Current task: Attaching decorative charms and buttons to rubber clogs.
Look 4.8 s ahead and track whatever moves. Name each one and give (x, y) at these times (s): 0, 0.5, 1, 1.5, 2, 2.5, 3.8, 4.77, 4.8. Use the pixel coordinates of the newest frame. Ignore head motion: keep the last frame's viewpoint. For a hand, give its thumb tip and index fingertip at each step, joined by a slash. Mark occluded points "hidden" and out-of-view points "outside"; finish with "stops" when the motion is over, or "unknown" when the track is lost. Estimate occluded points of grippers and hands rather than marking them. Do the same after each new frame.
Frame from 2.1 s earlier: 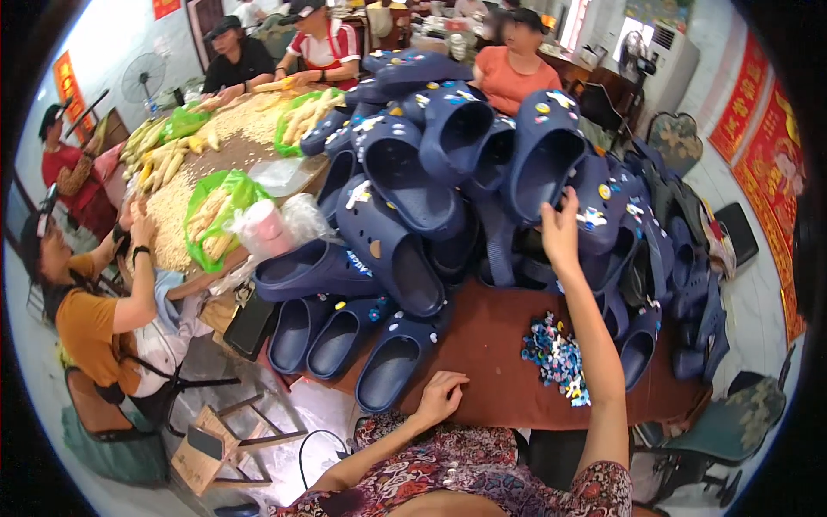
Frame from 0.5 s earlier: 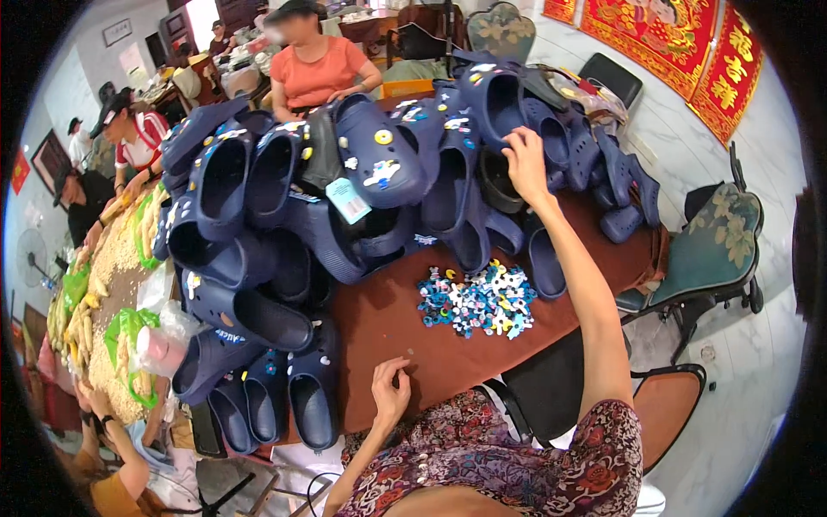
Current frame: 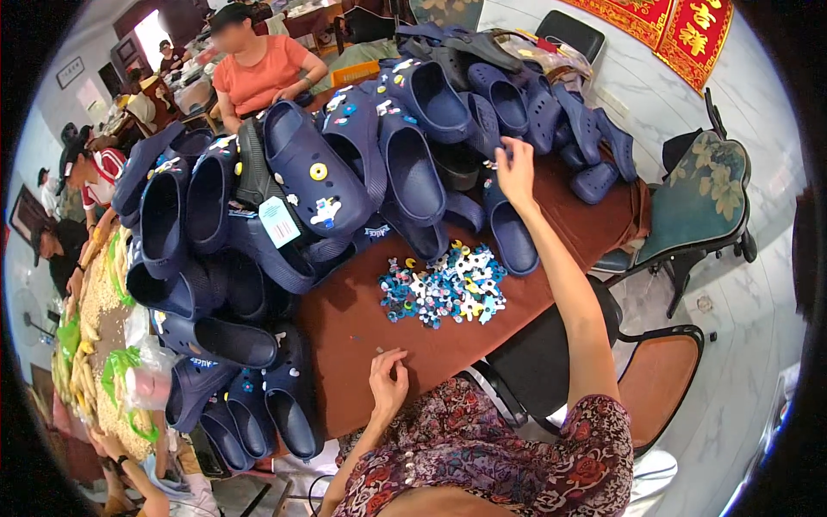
navy clog with open holes: (499, 98) (499, 98) (504, 99) (544, 109) (396, 336) (348, 361) stops
navy clog with charms: (512, 229) (512, 229) (512, 229) (512, 229) (512, 229) (512, 229) (526, 236) (499, 97) (499, 93)
left hand: (400, 363)/(404, 354) (388, 358)/(392, 347) (387, 361)/(391, 350) (384, 357)/(389, 347) (370, 378)/(357, 360) (359, 382)/(325, 366) (357, 386)/(334, 370) stops
right hand: (499, 150)/(504, 140) (523, 149)/(532, 155) (522, 121)/(524, 136) (555, 163)/(553, 162) (470, 365)/(467, 343) (393, 394)/(399, 395) (551, 271)/(555, 268) (540, 116)/(534, 119) (538, 109)/(531, 113)

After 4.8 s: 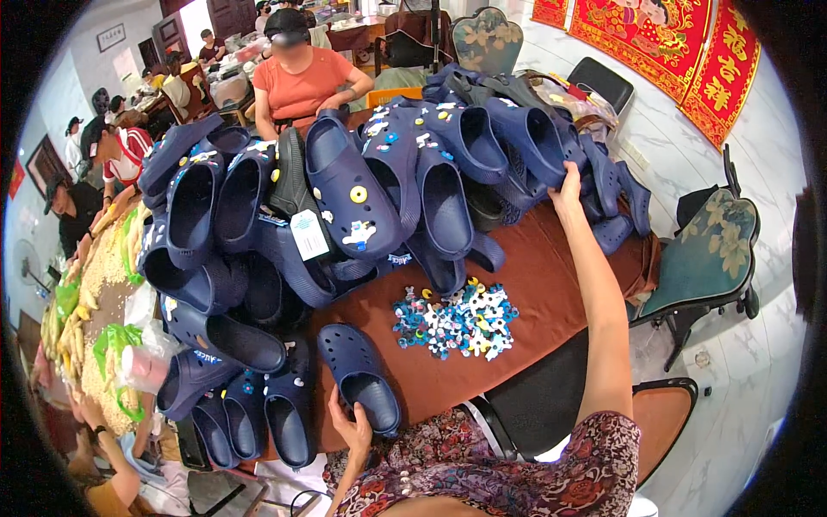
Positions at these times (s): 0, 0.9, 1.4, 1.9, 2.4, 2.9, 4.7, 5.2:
white and blue cartoon charm: hidden hidden hidden hidden (409, 364) (397, 370) (386, 389) (388, 392)
left hand: (357, 404)/(337, 386) (357, 401)/(337, 383) (353, 403)/(336, 382) (342, 421)/(327, 401) (355, 394)/(353, 380) (341, 359)/(346, 344) unknown
right hand: (565, 159)/(558, 162) (529, 243)/(524, 239) (454, 317)/(453, 307) (438, 318)/(437, 305) (416, 362)/(413, 357) (405, 372)/(410, 361) (392, 387)/(390, 382) (391, 390)/(392, 384)

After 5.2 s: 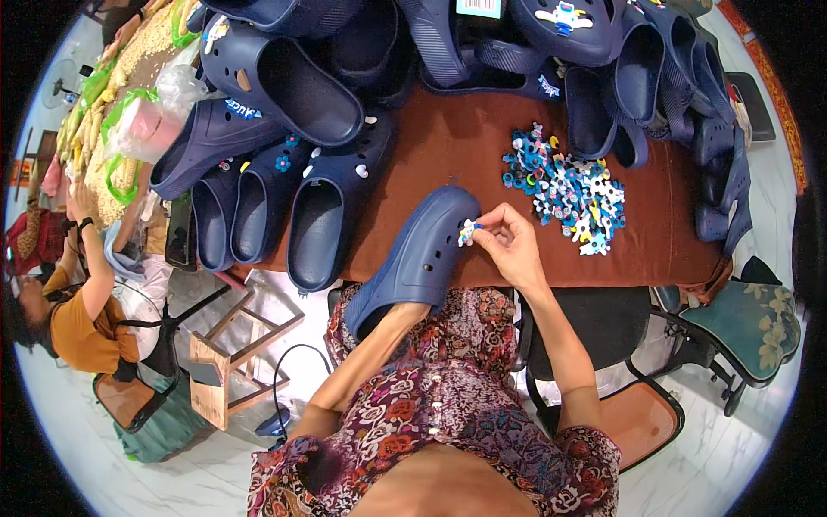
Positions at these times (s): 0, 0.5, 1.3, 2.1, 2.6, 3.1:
white and blue cartoon charm: (468, 233) (452, 220) (442, 218) (439, 211) (445, 211) (451, 208)
right hand: (473, 232)/(478, 225) (467, 221)/(466, 208) (489, 206)/(490, 190) (464, 174)/(466, 167) (529, 188)/(526, 178) (509, 185)/(514, 178)

